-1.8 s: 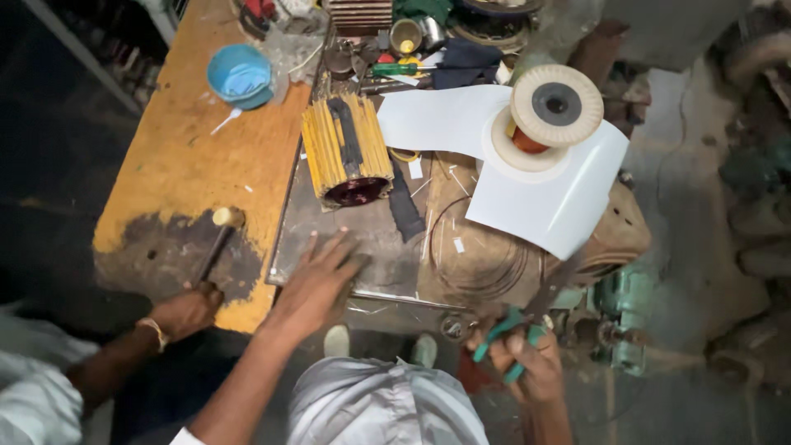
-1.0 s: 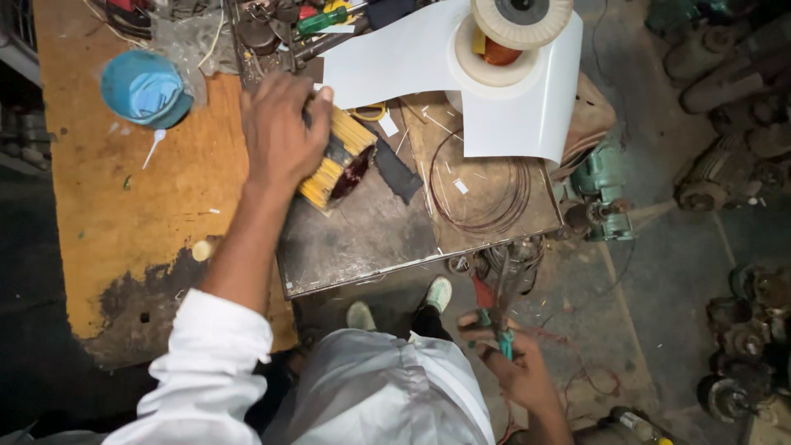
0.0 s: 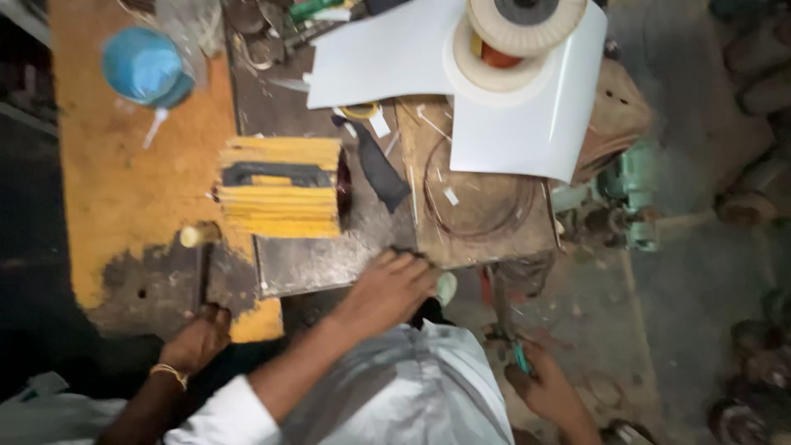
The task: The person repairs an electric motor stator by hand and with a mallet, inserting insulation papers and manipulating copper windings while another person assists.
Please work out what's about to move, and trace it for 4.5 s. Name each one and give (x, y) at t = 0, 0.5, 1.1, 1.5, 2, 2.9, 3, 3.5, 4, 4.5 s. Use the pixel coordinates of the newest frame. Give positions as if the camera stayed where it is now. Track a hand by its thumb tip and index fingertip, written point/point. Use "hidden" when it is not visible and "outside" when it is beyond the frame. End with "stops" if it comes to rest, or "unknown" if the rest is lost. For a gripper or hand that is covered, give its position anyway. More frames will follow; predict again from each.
yellow finned motor stator: (282, 187) (282, 187) (282, 187) (282, 187) (282, 187) (282, 187) (282, 187) (282, 187) (276, 158) (269, 168)
teal-handled scissors: (509, 331) (514, 305) (507, 298) (512, 293) (490, 246) hidden hidden hidden hidden (433, 197)
left hand: (433, 289)/(441, 261) (470, 218)/(482, 202) (473, 194)/(478, 182) (473, 210)/(473, 200) (439, 224)/(454, 209) (416, 225)/(427, 199) (392, 234)/(400, 206) (344, 199)/(247, 188) (335, 192)/(251, 181) (332, 189)/(247, 193)
right hand: (512, 366)/(499, 338) (516, 342)/(504, 316) (515, 333)/(494, 310) (520, 336)/(498, 313) (506, 292)/(490, 283) (434, 209)/(433, 189) (402, 199)/(403, 179) (380, 187)/(377, 185) (384, 169)/(373, 162) (349, 126)/(346, 127)

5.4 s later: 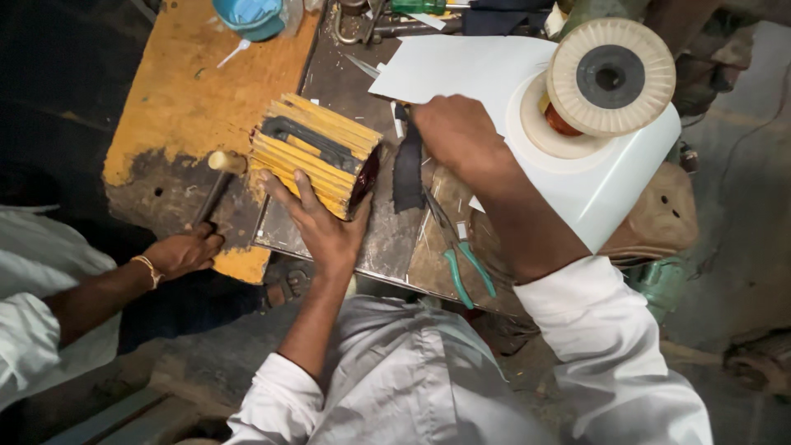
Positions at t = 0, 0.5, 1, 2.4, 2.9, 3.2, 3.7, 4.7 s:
thin pale wedge stick: hidden hidden hidden hidden (439, 61) (434, 54) (442, 107) (463, 236)
left hand: (368, 194)/(296, 173) (369, 193)/(297, 171) (371, 194)/(298, 174) (368, 194)/(297, 179) (371, 196)/(300, 180) (372, 197)/(299, 180) (376, 220)/(294, 184) (449, 246)/(458, 233)
right hand: (431, 131)/(431, 134) (429, 114)/(432, 112) (412, 115)/(432, 124) (451, 89)/(434, 93) (441, 81)/(435, 64) (436, 76)/(433, 55) (448, 108)/(457, 90) (490, 362)/(493, 346)

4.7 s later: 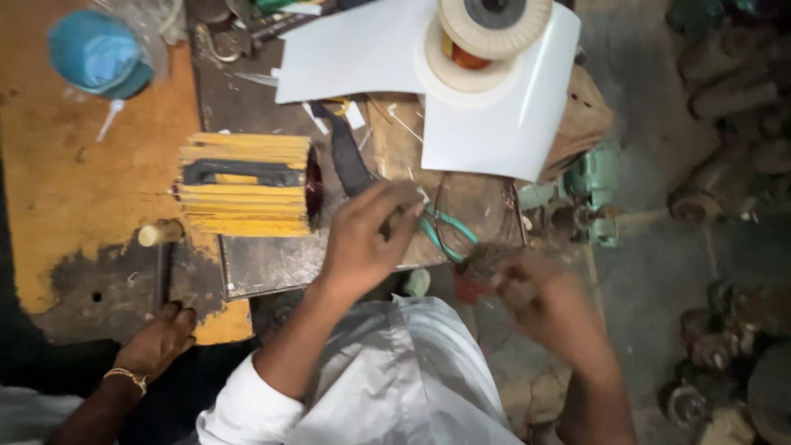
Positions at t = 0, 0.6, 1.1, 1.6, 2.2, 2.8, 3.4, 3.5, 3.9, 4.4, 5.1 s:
teal-handled scissors: (433, 220) (424, 223) (454, 286) (461, 244) (442, 220) (436, 211) (497, 278) (471, 275) (465, 278) (343, 147) (321, 102)
thin pale wedge stick: (423, 198) (413, 195) (412, 209) (419, 191) hidden hidden (409, 180) hidden hidden hidden (363, 204)
left hand: (416, 212)/(417, 197) (411, 202)/(407, 197) (411, 206)/(406, 201) (408, 201)/(406, 189) (417, 208)/(413, 199) (418, 207)/(416, 195) (397, 195)/(401, 187) (391, 194)/(398, 187) (394, 211)/(388, 206) (378, 220)/(371, 207) (366, 225)/(371, 219)
right hand: (496, 296)/(492, 281) (439, 270)/(442, 247) (467, 343)/(451, 320) (492, 295)/(462, 276) (469, 270)/(437, 248) (455, 254)/(447, 249) (523, 315)/(507, 305) (494, 312)/(483, 306) (489, 309)/(481, 297) (375, 178)/(383, 169) (386, 212)/(371, 188)

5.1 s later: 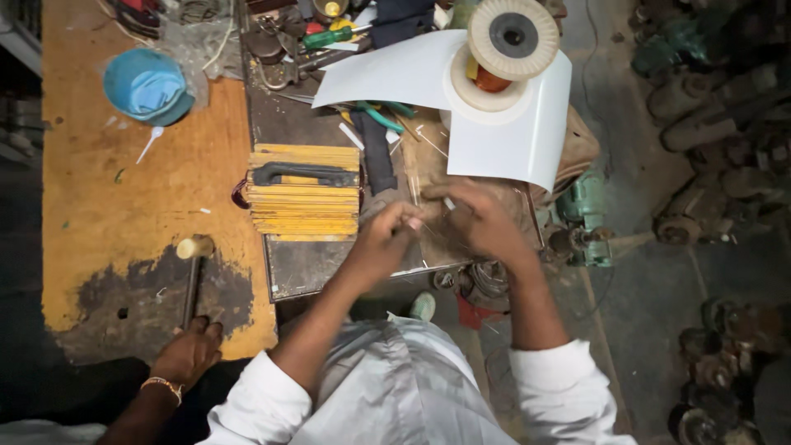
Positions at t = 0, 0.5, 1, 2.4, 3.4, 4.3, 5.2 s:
thin pale wedge stick: (414, 205) (426, 199) (420, 194) hidden (449, 235) (393, 227) (353, 245)
left hand: (417, 223)/(420, 219) (419, 214)/(423, 204) (413, 193)/(413, 191) (463, 269)/(464, 239) (445, 268)/(450, 240) (383, 260)/(381, 232) (316, 226)/(309, 216)
right hand: (440, 207)/(425, 188) (442, 209)/(432, 191) (431, 200)/(423, 190) (492, 275)/(489, 284) (466, 232)/(456, 230) (405, 233)/(393, 230) (359, 243)/(357, 245)

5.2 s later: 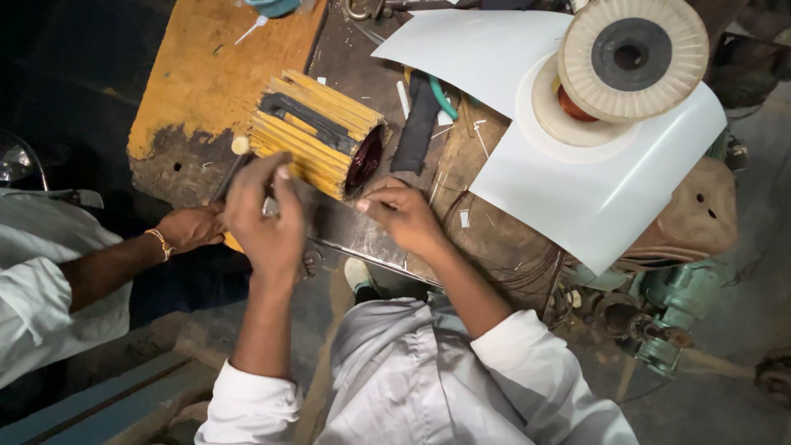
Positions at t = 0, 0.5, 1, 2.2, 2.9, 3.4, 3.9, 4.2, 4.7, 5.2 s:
thin pale wedge stick: (356, 203) (359, 193) (364, 188) hidden hidden hidden (360, 200) stops
left hand: (287, 171)/(283, 157) (293, 117)/(294, 104) (300, 127)/(302, 105) (365, 200)/(373, 197) (351, 206)/(370, 198) (362, 224)/(373, 208) (306, 211)/(303, 201) (309, 174)/(292, 151) (311, 166)/(305, 148) (311, 168)/(304, 149)
right hand: (362, 204)/(361, 205) (368, 196)/(368, 189) (370, 192)/(373, 190) (381, 204)/(374, 190) (373, 212)/(381, 185) (376, 206)/(372, 190) (365, 201)/(367, 192) (367, 200)/(368, 192) (366, 192)/(365, 188) (365, 195)/(360, 189)

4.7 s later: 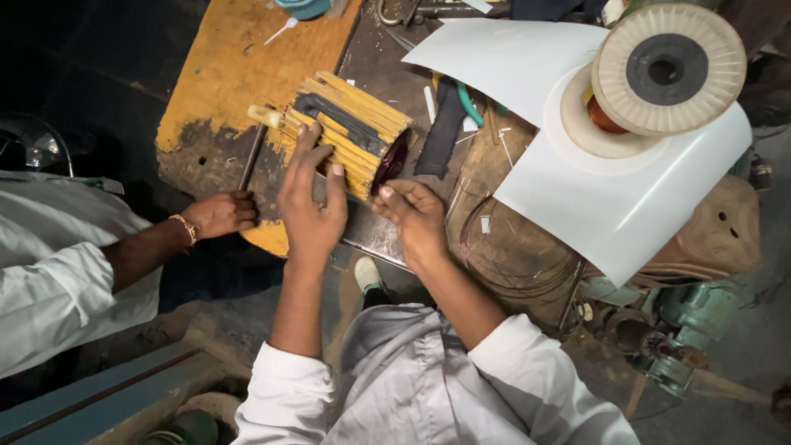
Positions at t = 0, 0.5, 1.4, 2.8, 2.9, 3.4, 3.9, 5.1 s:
yellow finned motor stator: (346, 133) (346, 137) (344, 134) (349, 133) (350, 131) (357, 136) (354, 144) (403, 142)
left hand: (335, 166)/(330, 148) (334, 168)/(329, 149) (334, 172)/(327, 150) (342, 170)/(333, 146) (343, 170)/(334, 146) (359, 137)/(336, 109) (359, 129)/(326, 102) (390, 109)/(389, 78)
right hand: (384, 194)/(383, 189) (384, 197)/(379, 190) (382, 200)/(374, 192) (379, 189)/(388, 185) (381, 191)/(391, 182) (405, 226)/(413, 193) (399, 221)/(427, 162) (381, 245)/(381, 224)

